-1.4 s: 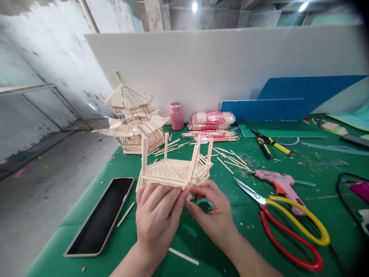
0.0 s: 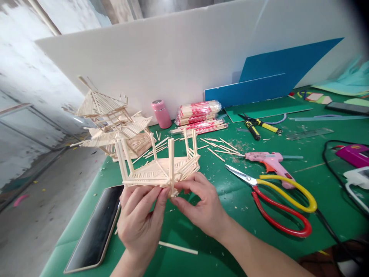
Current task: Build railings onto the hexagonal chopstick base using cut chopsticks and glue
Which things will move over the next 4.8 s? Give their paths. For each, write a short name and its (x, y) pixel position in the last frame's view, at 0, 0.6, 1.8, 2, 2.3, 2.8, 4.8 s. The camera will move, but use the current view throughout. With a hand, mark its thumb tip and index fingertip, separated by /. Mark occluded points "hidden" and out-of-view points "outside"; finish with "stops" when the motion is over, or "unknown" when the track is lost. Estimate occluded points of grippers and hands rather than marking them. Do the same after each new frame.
hexagonal chopstick base: (163, 169) (162, 169) (167, 171) (168, 171) (168, 171) (172, 173) (179, 178)
short cut chopstick piece: hidden hidden hidden hidden hidden (159, 224) outside
left hand: (164, 192)/(166, 191) (162, 192)/(165, 192) (165, 192)/(169, 196) (167, 192)/(170, 195) (167, 192)/(170, 198) (155, 224)/(158, 224) outside
right hand: (174, 200)/(172, 188) (174, 200)/(173, 188) (181, 202)/(176, 194) (183, 200)/(179, 193) (183, 199)/(179, 193) (191, 198)/(189, 191) unknown

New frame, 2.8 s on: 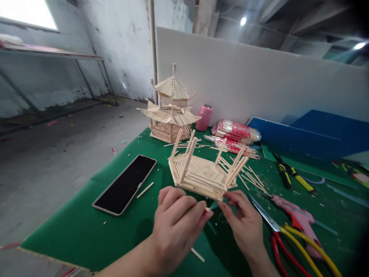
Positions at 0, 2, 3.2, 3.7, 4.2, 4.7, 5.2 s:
red and yellow scissors: (279, 233) (279, 233) (279, 233) (279, 233) (279, 233) (281, 234) (327, 249)
short cut chopstick piece: (208, 209) (212, 269) outside outside (219, 243) (230, 231) (227, 227)
left hand: (203, 208)/(207, 209) outside unknown

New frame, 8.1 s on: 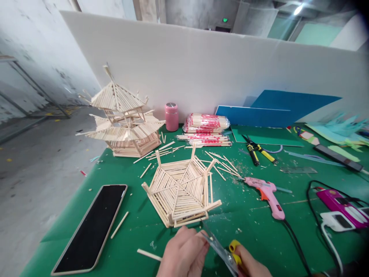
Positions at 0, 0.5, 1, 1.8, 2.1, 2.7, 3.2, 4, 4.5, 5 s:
red and yellow scissors: hidden hidden (239, 275) (237, 267) (238, 273) (238, 271) (241, 274) (251, 205) stops
short cut chopstick piece: hidden hidden hidden hidden (213, 253) (215, 250) (220, 257) (220, 254) (217, 266) (211, 272)
left hand: (202, 243)/(207, 253) (206, 247)/(208, 263) (213, 262)/(222, 266) (210, 255)/(223, 259) (217, 255)/(222, 274) (213, 255)/(225, 263) (224, 260)/outside (222, 252)/(225, 266) (224, 275)/(224, 275) (220, 272)/outside

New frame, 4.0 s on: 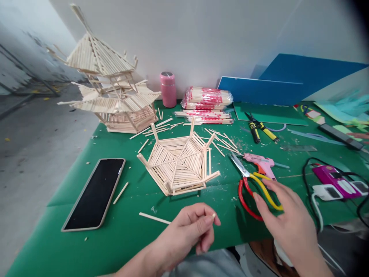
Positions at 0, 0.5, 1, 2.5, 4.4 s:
short cut chopstick piece: (213, 216) (210, 226) (205, 230) (134, 141) hidden
left hand: (216, 215)/(218, 226) (217, 232)/(216, 232) (213, 230)/(205, 236) (136, 142)/(134, 145) unknown
right hand: (257, 197)/(261, 182) (218, 227)/(212, 229) (223, 210)/(219, 211) (232, 142)/(230, 137) (226, 97)/(215, 91)

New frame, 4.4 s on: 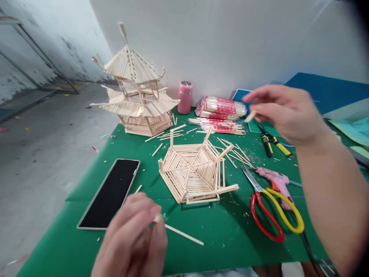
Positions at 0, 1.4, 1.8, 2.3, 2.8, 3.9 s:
short cut chopstick piece: (250, 117) (232, 222) (229, 223) (232, 218) stops
right hand: (253, 112)/(244, 106) (234, 214)/(233, 221) (231, 217)/(227, 219) (231, 221)/(227, 217) (232, 215)/(231, 223) (234, 208)/(226, 209)

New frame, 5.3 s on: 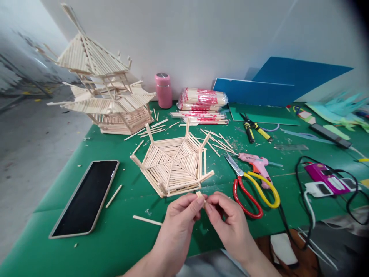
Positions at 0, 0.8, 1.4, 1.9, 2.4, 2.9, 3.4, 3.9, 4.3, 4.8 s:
red and yellow scissors: (243, 176) (243, 176) (243, 176) (243, 176) (243, 176) (243, 176) (243, 177) (262, 205) (228, 222) (225, 217)
short cut chopstick piece: (198, 195) (206, 207) (204, 203) (205, 205) (205, 203) (207, 206) (200, 204) (197, 201) (191, 200) (192, 198)
short cut chopstick piece: (201, 195) (207, 204) (206, 202) (206, 206) (208, 204) (208, 207) (203, 205) (200, 202) (194, 201) (195, 200)
left hand: (205, 199)/(206, 203) (205, 199)/(198, 219) (199, 204)/(199, 220) (206, 208)/(207, 221) (208, 204)/(209, 216) (213, 209)/(212, 229) (205, 207)/(209, 215) (201, 203)/(206, 206) (195, 207)/(197, 202) (195, 206)/(196, 201)
right hand: (207, 207)/(206, 217) (214, 212)/(210, 212) (206, 204)/(205, 211) (209, 207)/(209, 215) (217, 196)/(213, 201) (211, 206)/(209, 214) (256, 187)/(252, 177) (267, 233)/(262, 206) (229, 241)/(235, 209) (226, 238)/(233, 205)

